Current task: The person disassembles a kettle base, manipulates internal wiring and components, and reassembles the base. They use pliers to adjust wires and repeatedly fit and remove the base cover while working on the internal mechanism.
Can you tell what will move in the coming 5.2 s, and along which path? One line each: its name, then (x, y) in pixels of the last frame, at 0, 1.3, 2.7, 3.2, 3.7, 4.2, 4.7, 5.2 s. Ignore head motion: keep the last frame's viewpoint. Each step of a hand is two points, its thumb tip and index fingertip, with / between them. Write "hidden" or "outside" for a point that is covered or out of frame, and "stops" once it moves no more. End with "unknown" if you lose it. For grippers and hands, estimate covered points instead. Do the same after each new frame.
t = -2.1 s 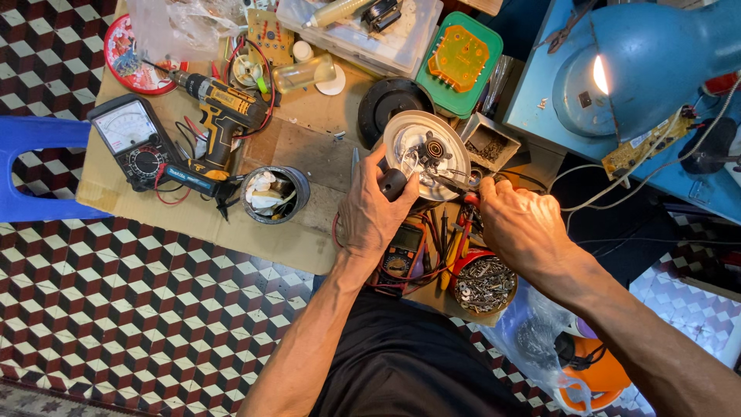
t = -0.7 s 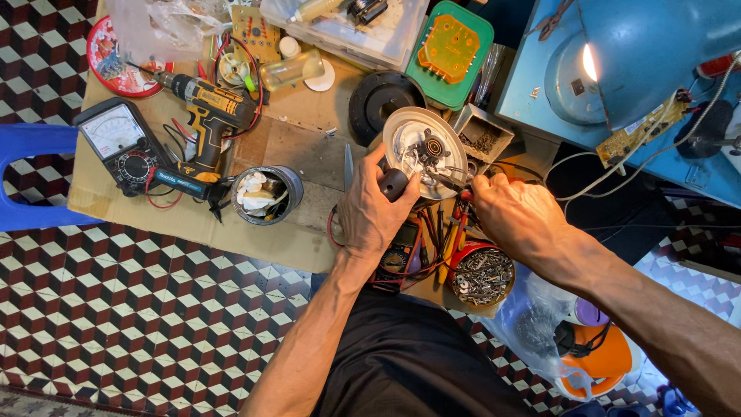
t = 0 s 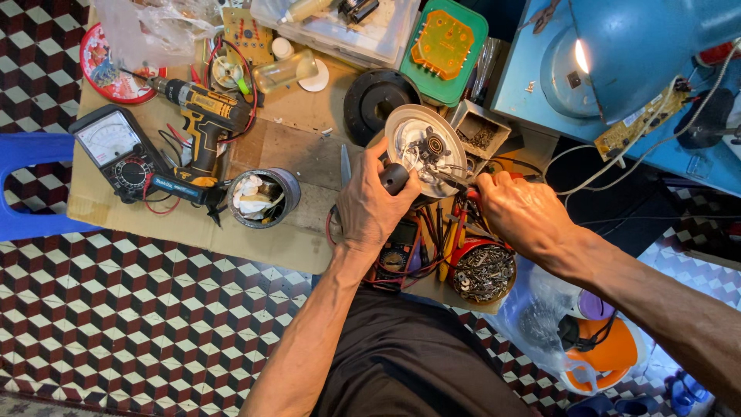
electric kettle with exposed metal underside: (424, 153) (416, 152) (413, 150) (410, 153) (402, 162) (410, 178) (407, 177) (416, 170)
red-handled pliers: (468, 189) (461, 181) (450, 186) (469, 184) (465, 239) hidden hidden hidden
left hand: (416, 175)/(387, 142) (398, 168)/(373, 131) (406, 173)/(375, 138) (395, 170)/(367, 136) (370, 170)/(355, 138) (375, 194)/(363, 153) (378, 194)/(364, 157) (397, 194)/(378, 147)
right hand: (473, 195)/(493, 191) (476, 184)/(475, 171) (464, 201)/(484, 196) (478, 191)/(493, 186) (464, 252)/(471, 247) (426, 196)/(425, 194) (421, 197)/(417, 198) (433, 189)/(439, 185)

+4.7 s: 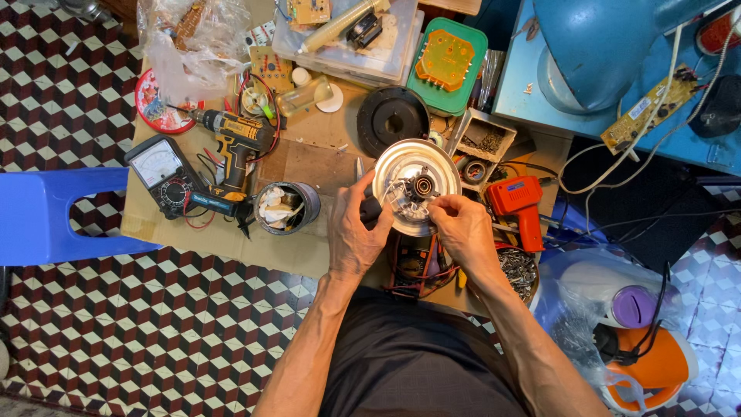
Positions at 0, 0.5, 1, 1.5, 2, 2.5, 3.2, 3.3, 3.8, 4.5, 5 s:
electric kettle with exposed metal underside: (416, 188) (423, 180) (425, 177) (428, 183) (408, 165) (423, 174) (436, 183) (433, 182) (438, 179) (430, 177) (430, 181)
red-handled pliers: hidden hidden hidden hidden (477, 224) (477, 224) (482, 231) (489, 239) (493, 248) (462, 219) (459, 220)
left hand: (389, 205)/(372, 173) (407, 203)/(384, 162) (407, 200)/(385, 158) (409, 203)/(389, 157) (379, 167)/(357, 136) (396, 180)/(379, 141) (412, 175)/(397, 140) (410, 167)/(394, 140) (427, 180)/(404, 140) (419, 186)/(394, 146) (420, 194)/(394, 153)
right hand: (432, 206)/(430, 207) (442, 196)/(447, 192) (446, 191)/(450, 189) (451, 190)/(454, 191) (457, 234)/(463, 231) (479, 235)/(488, 230) (463, 241)/(474, 236) (473, 250)/(477, 243) (478, 263)/(470, 276) (468, 230)/(475, 221) (479, 238)/(480, 225)

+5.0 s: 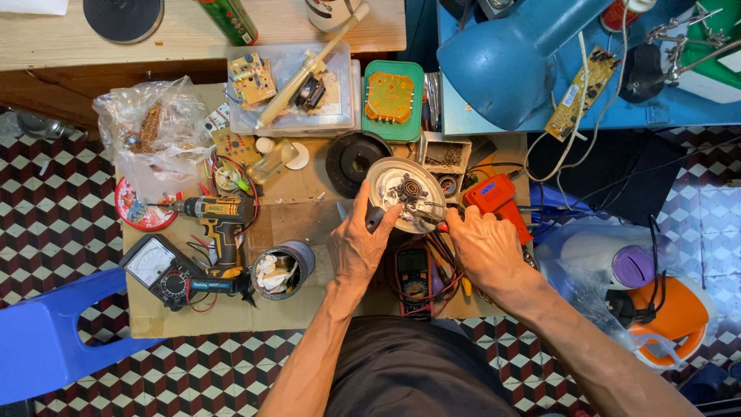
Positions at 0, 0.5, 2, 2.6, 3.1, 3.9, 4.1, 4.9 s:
right hand: (465, 232)/(462, 220) (456, 230)/(458, 220) (463, 229)/(450, 202) (455, 235)/(458, 226) (468, 219)/(451, 200) (459, 239)/(456, 217) (453, 236)/(456, 225) (468, 223)/(447, 198)

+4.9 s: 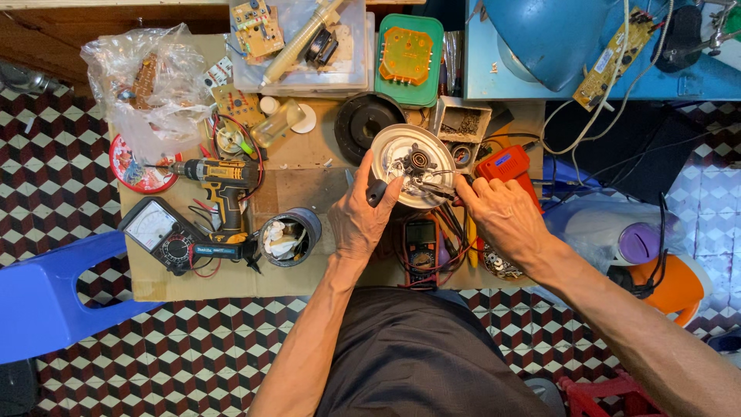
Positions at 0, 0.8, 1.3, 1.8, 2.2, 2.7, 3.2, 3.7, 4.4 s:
red-handled pliers: (454, 197) (457, 193) (484, 220) (501, 216) stops
right hand: (481, 200)/(461, 173) (482, 195)/(464, 172) (489, 236)/(489, 212) (441, 177)/(446, 175) (433, 194)/(428, 183) (430, 181)/(430, 179) (436, 188)/(424, 186) (432, 188)/(431, 184) (426, 192)/(429, 186)

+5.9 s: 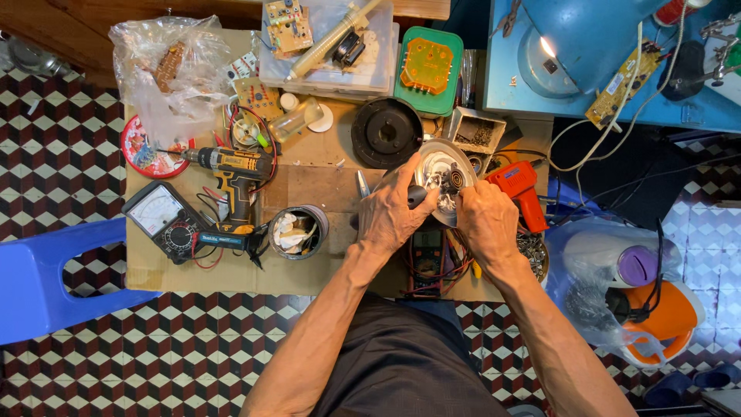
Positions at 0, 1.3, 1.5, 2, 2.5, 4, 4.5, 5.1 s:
electric kettle with exposed metal underside: (442, 184) (415, 166) (420, 165) (422, 163) (423, 168) (431, 182) (433, 186) (435, 179)
left hand: (436, 194)/(416, 152) (385, 149)/(376, 132) (387, 148)/(380, 131) (384, 150)/(377, 133) (388, 159)/(377, 141) (414, 188)/(396, 157) (425, 194)/(401, 159) (431, 185)/(402, 153)
right hand: (458, 199)/(466, 200) (444, 171)/(436, 169) (444, 177)/(437, 173) (443, 181)/(446, 180) (452, 183)/(445, 179) (442, 210)/(439, 206) (445, 211)/(438, 210) (446, 204)/(442, 201)

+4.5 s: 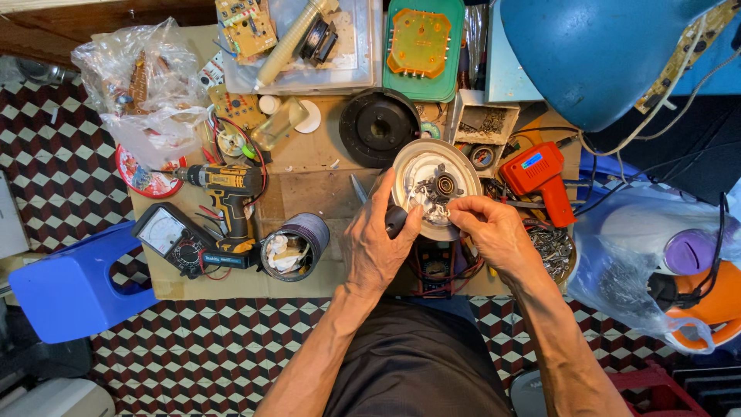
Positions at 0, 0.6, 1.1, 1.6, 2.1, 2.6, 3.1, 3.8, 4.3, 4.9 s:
electric kettle with exposed metal underside: (435, 190) (436, 184) (434, 181) (423, 193) (420, 193) (420, 194) (421, 193) (425, 204) (390, 178) (286, 180)
round black plastic base cover: (380, 127) (380, 127) (380, 127) (380, 127) (380, 127) (380, 127) (380, 127) (380, 127) (380, 127) (394, 114)
left hand: (420, 211)/(389, 169) (424, 205)/(389, 162) (418, 199)/(387, 159) (395, 219)/(383, 180) (390, 218)/(391, 182) (392, 216)/(391, 183) (391, 214)/(380, 172) (420, 242)/(383, 188) (363, 216)/(345, 199) (281, 247)/(264, 234)
right hand: (454, 214)/(448, 209) (454, 208)/(450, 200) (457, 191)/(454, 191) (443, 210)/(444, 201) (439, 210)/(441, 200) (445, 202)/(446, 187) (504, 207)/(486, 193) (480, 196)/(482, 186) (476, 192)/(468, 174) (423, 106)/(439, 89)

